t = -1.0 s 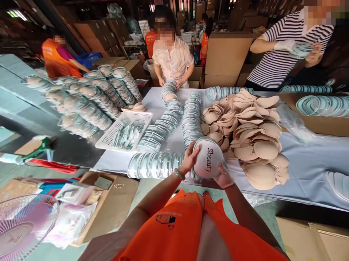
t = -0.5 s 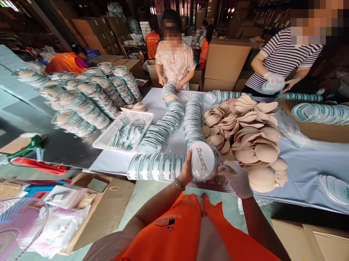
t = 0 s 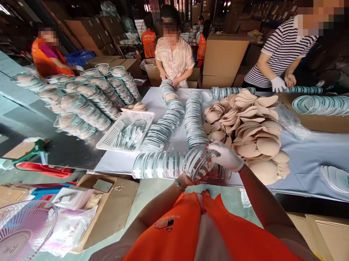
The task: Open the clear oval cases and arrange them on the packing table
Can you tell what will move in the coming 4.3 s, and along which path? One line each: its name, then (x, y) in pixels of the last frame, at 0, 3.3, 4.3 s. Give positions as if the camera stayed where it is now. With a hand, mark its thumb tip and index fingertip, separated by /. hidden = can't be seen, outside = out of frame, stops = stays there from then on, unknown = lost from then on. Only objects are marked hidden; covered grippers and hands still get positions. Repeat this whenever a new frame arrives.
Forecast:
clear oval case with teal rim: hidden (206, 156) (231, 171)
left hand: (196, 157)/(208, 163) (215, 156)/(217, 156) (218, 161)/(213, 155)
right hand: (207, 157)/(203, 150) (218, 192)/(215, 184) (237, 177)/(239, 174)

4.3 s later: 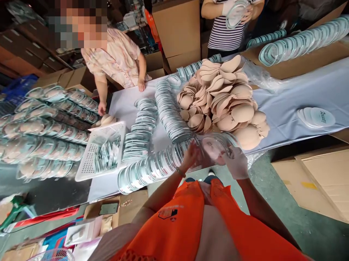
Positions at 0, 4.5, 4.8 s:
left hand: (198, 144)/(195, 139) (166, 145)/(172, 142) (167, 151)/(167, 143)
right hand: (221, 152)/(223, 147) (184, 167)/(189, 173) (205, 151)/(209, 148)

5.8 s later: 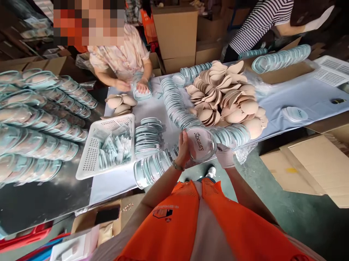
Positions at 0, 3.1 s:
left hand: (183, 129)/(189, 130) (184, 138)/(180, 133)
right hand: (212, 147)/(213, 152) (205, 149)/(207, 146)

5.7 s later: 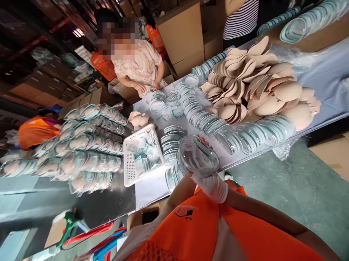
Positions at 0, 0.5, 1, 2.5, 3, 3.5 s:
clear oval case with teal rim: hidden hidden hidden (201, 164) (170, 170) (203, 155)

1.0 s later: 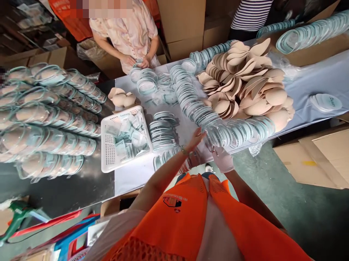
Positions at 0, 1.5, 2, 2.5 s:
clear oval case with teal rim: hidden (195, 153) (162, 157) (195, 145)

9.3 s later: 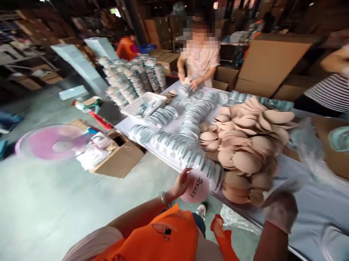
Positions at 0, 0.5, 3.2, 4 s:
oval Sbeauty label card: (195, 186) (76, 176) hidden hidden
bunch of white oval Sbeauty label cards: hidden (164, 137) (123, 123) (123, 123)
left hand: (194, 180)/(192, 172) (79, 155)/(91, 158) (140, 141)/(150, 133) (143, 142)/(156, 131)

